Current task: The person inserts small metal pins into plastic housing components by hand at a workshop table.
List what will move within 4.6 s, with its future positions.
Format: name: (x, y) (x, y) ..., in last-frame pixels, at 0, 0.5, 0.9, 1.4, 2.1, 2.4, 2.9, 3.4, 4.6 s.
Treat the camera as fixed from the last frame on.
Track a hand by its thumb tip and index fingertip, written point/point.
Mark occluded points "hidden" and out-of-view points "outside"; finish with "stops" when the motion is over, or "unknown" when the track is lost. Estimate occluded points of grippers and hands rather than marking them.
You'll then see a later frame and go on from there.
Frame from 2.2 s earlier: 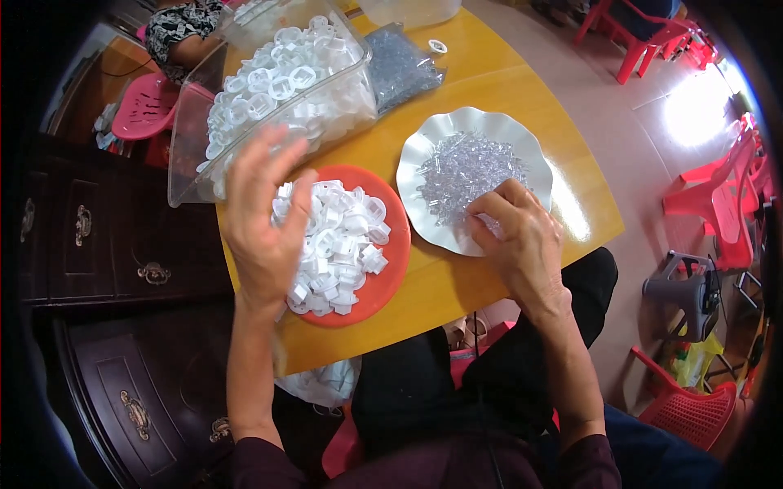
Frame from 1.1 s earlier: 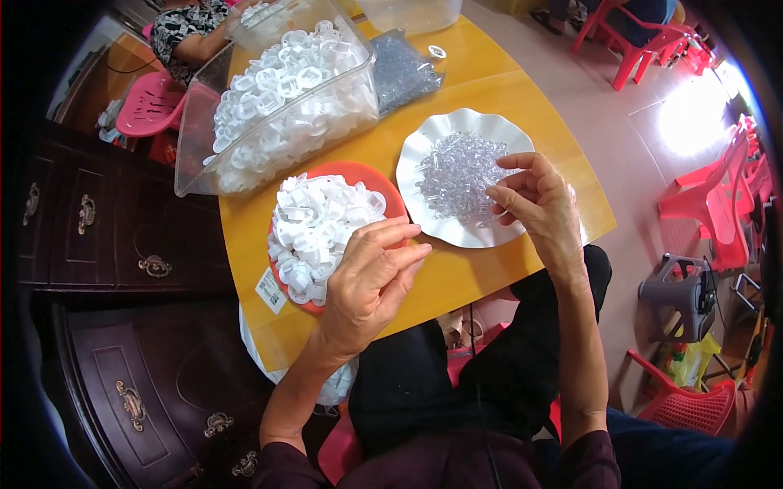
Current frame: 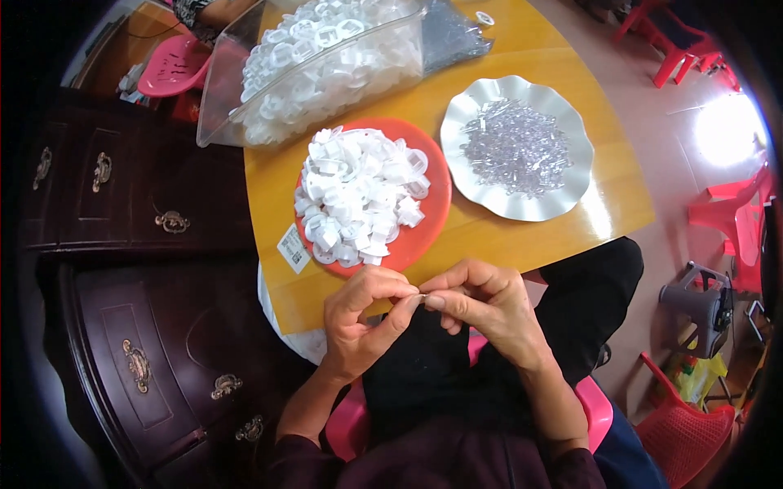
small metal pin: (418, 296) (409, 293) (417, 291) (414, 308) (435, 300) (435, 298) (437, 297) (445, 296) (469, 252)
white plastic housing: hidden hidden (330, 239) (397, 287) (418, 285) (419, 283) (421, 286) (430, 292) (457, 247)
left hand: (414, 298)/(411, 292) (372, 293)/(365, 284) (335, 256)/(319, 234) (397, 298)/(393, 275) (413, 298)/(414, 259) (414, 297)/(421, 258) (416, 302)/(423, 261) (427, 315)/(429, 264) (440, 264)/(441, 237)
right hand: (432, 297)/(429, 292) (421, 297)/(419, 293) (430, 293)/(428, 291) (422, 316)/(430, 306) (442, 308)/(449, 299) (442, 307)/(448, 296) (444, 304)/(450, 295) (454, 301)/(455, 292) (475, 259)/(478, 249)

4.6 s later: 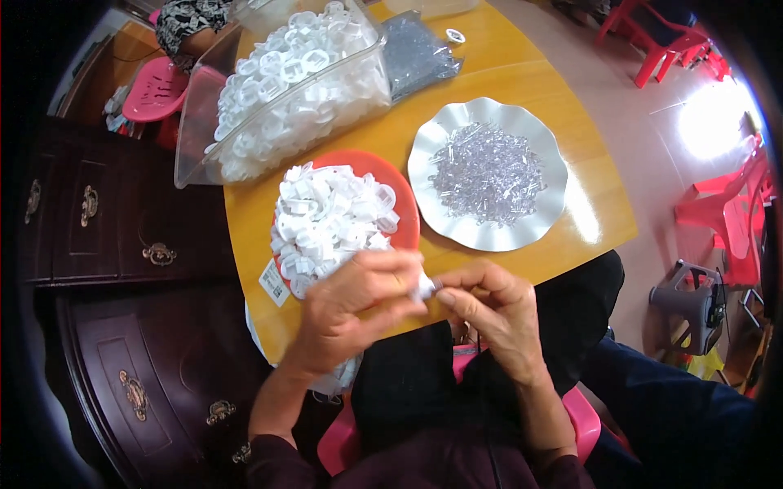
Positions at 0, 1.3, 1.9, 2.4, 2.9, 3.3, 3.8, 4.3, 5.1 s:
small metal pin: hidden hidden (506, 196) (425, 308) (396, 335) (400, 324) (409, 319) (381, 274) (385, 273)
left hand: (408, 301)/(406, 277) outside (490, 390)/(520, 373) (415, 313)/(420, 296) (385, 341)/(383, 334) (351, 314)/(349, 300) (334, 284)/(329, 281) (354, 252)/(352, 245) (358, 263)/(363, 227)
right hand: (444, 293)/(447, 282) (534, 190)/(530, 192) (522, 199)/(507, 195) (429, 294)/(429, 274) (404, 338)/(401, 330) (412, 327)/(409, 322) (419, 321)/(417, 320) (394, 280)/(391, 272) (397, 277)/(392, 268)

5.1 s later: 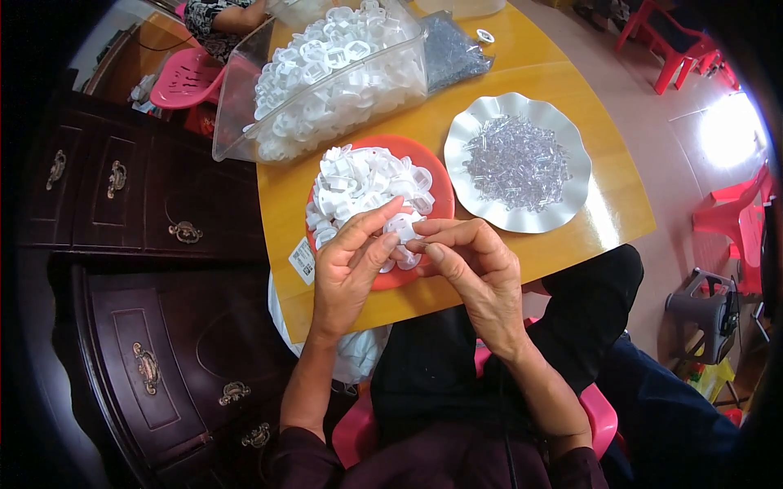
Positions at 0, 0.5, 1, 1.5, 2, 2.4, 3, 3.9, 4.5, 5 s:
small metal pin: (422, 246) (429, 255) (424, 267) (425, 268) (426, 267) (428, 265) (432, 267) (449, 275) hidden hidden
white plastic housing: (401, 230) (411, 239) (406, 255) (408, 257) (409, 260) (411, 262) (416, 264) (436, 277) (411, 154) hidden
left hand: (395, 237)/(402, 204) (399, 254)/(408, 215) (387, 252)/(409, 225) (391, 255)/(414, 227) (399, 260)/(414, 231) (403, 263)/(417, 234) (412, 269)/(421, 238) (432, 299)/(430, 254) (398, 169)/(405, 129) (299, 66)/(293, 44)
right hand: (434, 249)/(429, 241) (443, 258)/(438, 250) (435, 273)/(436, 266) (434, 275)/(435, 268) (435, 276)/(437, 266) (441, 273)/(441, 268) (441, 275)/(445, 267) (458, 274)/(456, 272) (497, 220)/(503, 207) (541, 165)/(538, 150)

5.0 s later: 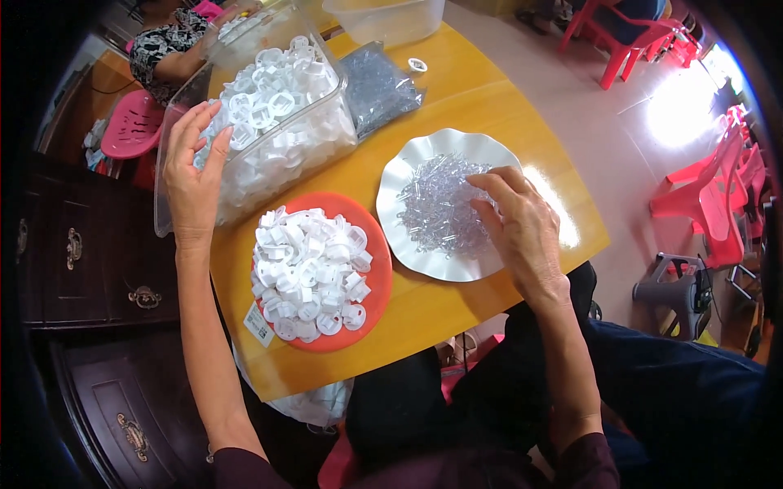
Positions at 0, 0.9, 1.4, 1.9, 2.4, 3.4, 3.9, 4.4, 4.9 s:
small metal pin: hidden hidden hidden (376, 345) (382, 392) (396, 359) (389, 359) (379, 354) (383, 344)
white plastic housing: (354, 317) (354, 317) (354, 317) (354, 317) (354, 317) (360, 320) (371, 351) (365, 360) (362, 343)
left hand: (224, 129)/(217, 105) (250, 116)/(245, 81) (252, 154)/(252, 115) (365, 346)/(374, 330) (375, 389)/(377, 382) (367, 334)/(350, 310) (374, 365)/(370, 331) (359, 366)/(360, 342) (359, 354)/(353, 306)
right hand: (480, 203)/(476, 186) (483, 220)/(488, 212) (451, 245)/(446, 243) (385, 349)/(384, 344) (386, 385)/(384, 386) (411, 356)/(410, 357) (397, 359)/(399, 347) (387, 362)/(390, 353) (390, 352)/(393, 343)

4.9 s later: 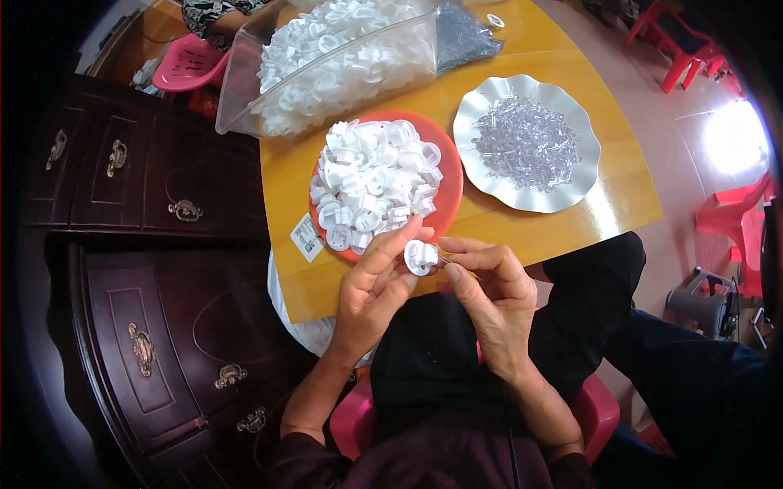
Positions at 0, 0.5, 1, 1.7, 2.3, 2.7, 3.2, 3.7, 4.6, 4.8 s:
small metal pin: (443, 260) (434, 267) (432, 268) (436, 269) (439, 269) (448, 276) (448, 282) hidden hidden hidden
white plastic housing: (421, 257) (417, 251) (417, 253) (420, 256) (425, 263) (435, 270) (437, 278) (448, 227) hidden hidden
left hand: (414, 270)/(417, 218) (408, 264)/(418, 223) (405, 262)/(419, 225) (408, 265)/(424, 230) (419, 281)/(426, 237) (430, 293)/(436, 243) (431, 300)/(436, 254) (434, 242)/(440, 195) (267, 59)/(262, 50) (264, 55)/(261, 45)
right hand: (448, 270)/(453, 262) (440, 275)/(447, 263) (437, 278)/(446, 266) (441, 278)/(449, 269) (446, 279)/(454, 268) (455, 282)/(453, 274) (459, 283)/(455, 280) (478, 243)/(480, 234) (532, 167)/(536, 158) (545, 165)/(550, 157)

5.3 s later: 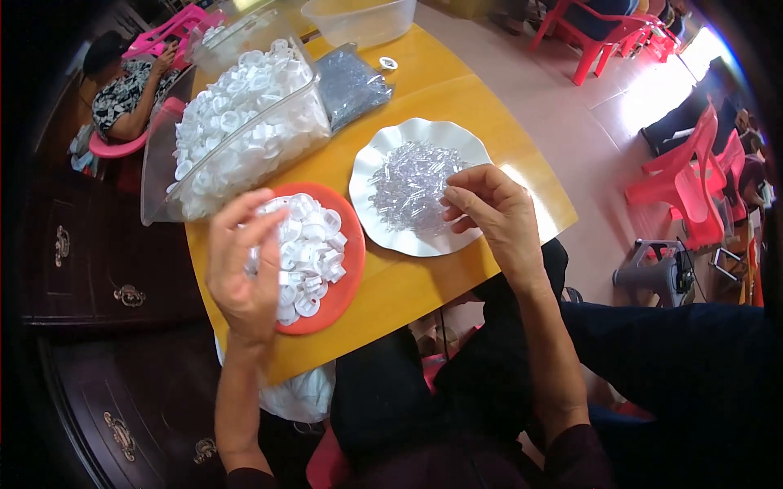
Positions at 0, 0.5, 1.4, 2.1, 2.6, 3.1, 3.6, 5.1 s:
small metal pin: hidden (370, 338) (355, 332) (363, 327) (355, 328) (352, 329) (357, 329) hidden
white plastic housing: hidden hidden (304, 305) (327, 316) (335, 317) (336, 321) (340, 327) (364, 338)
left hand: (267, 228)/(276, 206) (355, 331)/(358, 303) (329, 331)/(325, 323) (332, 332)/(316, 303) (345, 335)/(326, 297) (349, 337)/(327, 302) (354, 349)/(332, 307) (366, 355)/(357, 326)
right hand: (452, 190)/(454, 185) (382, 326)/(395, 311) (367, 334)/(365, 329) (370, 331)/(371, 318) (364, 333)/(366, 324) (361, 336)/(365, 328) (366, 335)/(368, 326) (382, 334)/(382, 331)

